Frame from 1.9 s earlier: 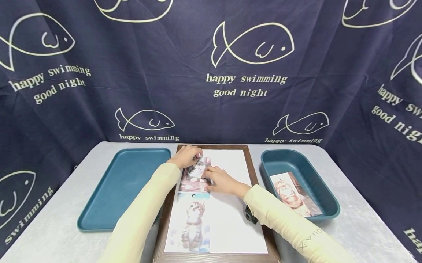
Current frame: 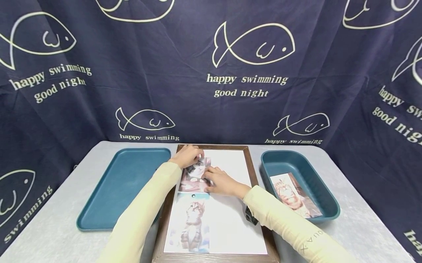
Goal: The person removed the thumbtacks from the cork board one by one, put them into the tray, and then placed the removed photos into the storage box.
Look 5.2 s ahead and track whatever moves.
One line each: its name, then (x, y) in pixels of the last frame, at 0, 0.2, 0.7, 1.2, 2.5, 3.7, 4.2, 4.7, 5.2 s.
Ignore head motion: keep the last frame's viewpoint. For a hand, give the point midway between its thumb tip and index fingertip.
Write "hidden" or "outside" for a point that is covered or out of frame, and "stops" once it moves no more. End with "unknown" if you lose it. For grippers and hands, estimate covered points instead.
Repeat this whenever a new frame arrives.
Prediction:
small dark thumbtack: (197, 159) (197, 159) (197, 158) (197, 158) (197, 157) (186, 155) (173, 156) (163, 158) (160, 162)
left hand: (204, 159) (204, 159) (204, 159) (204, 159) (203, 159) (194, 157) (181, 157) (170, 160) (167, 163)

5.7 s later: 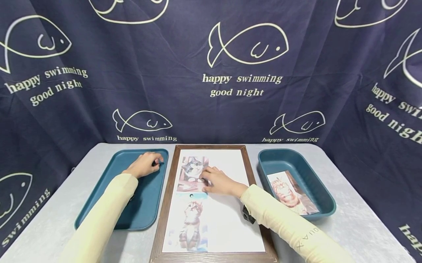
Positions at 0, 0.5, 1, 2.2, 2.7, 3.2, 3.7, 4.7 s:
left hand: (163, 164) (166, 162) (174, 158) (194, 160) stops
right hand: (204, 185) (204, 185) (204, 185) (204, 185) (204, 185) (204, 185) (206, 183) (224, 172)

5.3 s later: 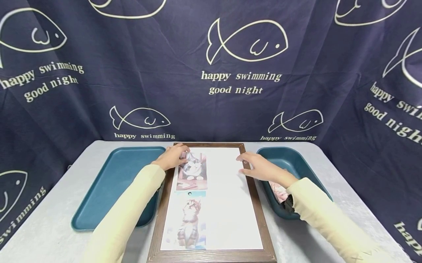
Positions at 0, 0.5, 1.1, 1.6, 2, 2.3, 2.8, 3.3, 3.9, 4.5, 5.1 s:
gray and white cat photo: (193, 171) (192, 171) (192, 171) (192, 170) (192, 169) (192, 169) (192, 168) (193, 166) (197, 160) (201, 158) (215, 158)
left hand: (192, 157) (192, 156) (192, 154) (191, 154) (191, 153) (191, 153) (192, 149) (192, 146) (194, 140) (198, 136) (210, 134)
right hand: (243, 166) (261, 162) (285, 161) (302, 161) (312, 164) (314, 168) stops

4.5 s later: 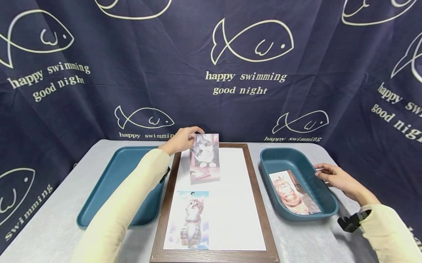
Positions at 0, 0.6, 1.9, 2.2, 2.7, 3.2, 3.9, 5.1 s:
gray and white cat photo: (205, 158) (219, 158) (262, 160) (273, 162) (283, 163) (289, 170) (290, 184) (292, 193)
left hand: (202, 136) (214, 135) (256, 138) (265, 139) (272, 140) (280, 148) (280, 163) (282, 166)

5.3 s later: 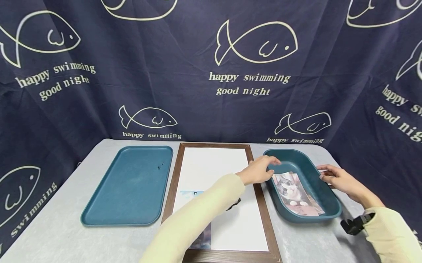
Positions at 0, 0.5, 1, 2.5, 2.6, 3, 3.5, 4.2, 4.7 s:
left hand: (282, 168) (266, 169) (253, 174) (219, 180) (216, 182) (209, 186) (203, 192) (200, 195) (201, 195)
right hand: (323, 174) (323, 174) (322, 169) (275, 172) (270, 174) (256, 180) (238, 190) (220, 205) (213, 212)

